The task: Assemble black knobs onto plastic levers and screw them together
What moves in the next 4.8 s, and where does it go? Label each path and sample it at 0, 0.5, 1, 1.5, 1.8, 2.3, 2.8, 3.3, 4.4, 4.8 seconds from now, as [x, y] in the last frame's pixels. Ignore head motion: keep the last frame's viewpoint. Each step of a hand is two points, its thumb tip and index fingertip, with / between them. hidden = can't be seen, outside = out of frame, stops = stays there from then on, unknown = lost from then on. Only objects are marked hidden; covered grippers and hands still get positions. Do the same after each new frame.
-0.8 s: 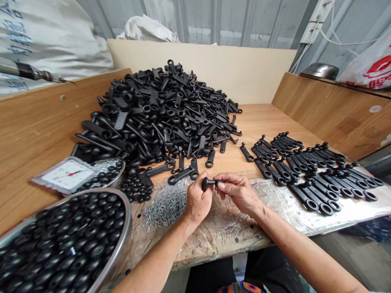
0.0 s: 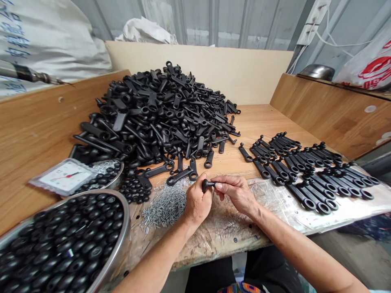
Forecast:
black plastic lever: [205, 186] [207, 187] [199, 174] [186, 180] [189, 186] [190, 180] [194, 183] [188, 185] [200, 191] [225, 167]
left hand: [207, 185]/[210, 177] [210, 187]/[213, 186] [205, 178]/[202, 178] [184, 170]/[177, 172] [194, 173]/[187, 174] [200, 176]/[193, 179] [205, 179]/[198, 181] [209, 182]/[197, 185] [210, 185]/[202, 192] [208, 179]/[200, 166]
right hand: [217, 187]/[211, 183] [218, 189]/[212, 185] [212, 180]/[206, 169] [202, 178]/[202, 181] [202, 178]/[201, 182] [203, 173]/[205, 174] [201, 175]/[204, 176] [205, 176]/[207, 174] [200, 181]/[197, 175] [220, 156]/[219, 156]

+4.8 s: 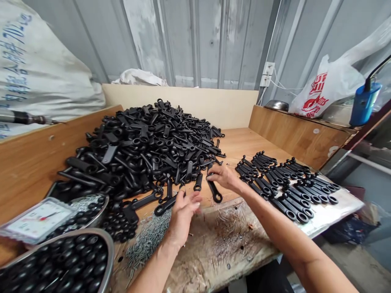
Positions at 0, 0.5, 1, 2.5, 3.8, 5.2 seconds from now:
black plastic lever: [214, 189] [219, 174] stops
left hand: [198, 202]/[190, 191] [187, 195]/[177, 190] [184, 193]/[176, 188] [187, 195]/[183, 200] [175, 195]/[174, 188] unknown
right hand: [209, 179]/[207, 179] [218, 164]/[217, 161] [217, 162]/[219, 162] [306, 223]/[303, 222] [221, 182]/[220, 182] [124, 211]/[123, 214]

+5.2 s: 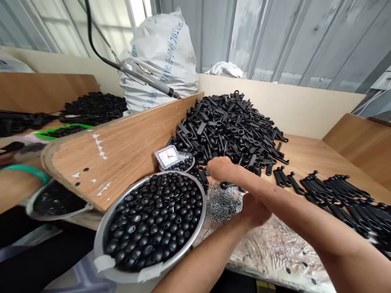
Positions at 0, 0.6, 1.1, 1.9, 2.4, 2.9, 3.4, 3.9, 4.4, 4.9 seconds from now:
black plastic lever: hidden hidden [273, 204] [265, 195] [264, 195] [263, 197] [263, 197] [264, 201] [300, 249] [292, 219]
right hand: [211, 171]/[209, 173] [205, 194]/[205, 192] [224, 173]/[221, 176] [285, 203]/[281, 199] [287, 199]/[281, 194] [286, 201]/[278, 195] [286, 203]/[280, 195] [285, 203]/[277, 198] outside/[362, 202] [318, 231]/[308, 212]

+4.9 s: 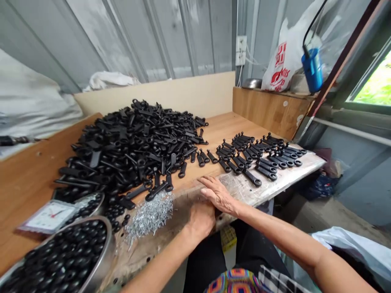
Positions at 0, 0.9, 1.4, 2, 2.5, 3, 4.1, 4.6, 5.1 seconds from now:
black plastic lever: [204, 190] [196, 167] hidden hidden hidden hidden hidden hidden hidden
black plastic lever: hidden hidden hidden hidden hidden [152, 168] [203, 206] [184, 217] [196, 203]
right hand: [203, 191]/[199, 182] [199, 173]/[202, 173] [194, 166]/[197, 164] [185, 153]/[187, 151] [183, 155]/[186, 153] [148, 171]/[152, 170] [179, 162]/[179, 163] [132, 207]/[136, 206] [130, 207]/[131, 208]

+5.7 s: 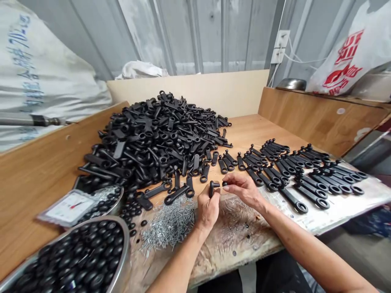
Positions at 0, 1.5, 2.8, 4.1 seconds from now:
black plastic lever: [212, 190] [225, 184] hidden hidden
black plastic lever: hidden hidden [186, 196] [221, 200]
left hand: [217, 189]/[217, 195] [231, 194]/[223, 180] [206, 193]/[211, 188] [230, 197]/[232, 202]
right hand: [226, 189]/[224, 182] [230, 175]/[227, 179] [203, 191]/[206, 191] [218, 185]/[217, 184]

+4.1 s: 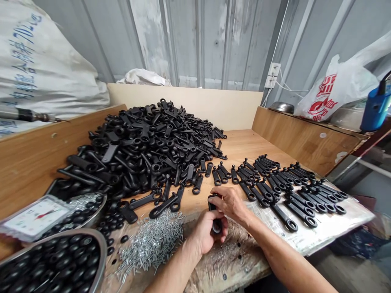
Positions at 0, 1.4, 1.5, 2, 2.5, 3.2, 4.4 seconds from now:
black plastic lever: [215, 215] [206, 197] [206, 197] [206, 197] [211, 185] [205, 177] [205, 177]
black plastic lever: hidden [212, 172] [209, 182] [193, 204] [180, 201] [178, 199] [177, 199]
left hand: [223, 211]/[225, 218] [198, 193]/[191, 186] [204, 195]/[197, 186] [201, 200]/[204, 194] [188, 193]/[191, 184] [188, 193]/[187, 191] [186, 192]/[186, 186]
right hand: [212, 198]/[211, 197] [214, 163]/[210, 164] [212, 169]/[208, 170] [215, 189]/[214, 188] [217, 194]/[218, 194] [236, 181]/[235, 181] [234, 176]/[231, 176]

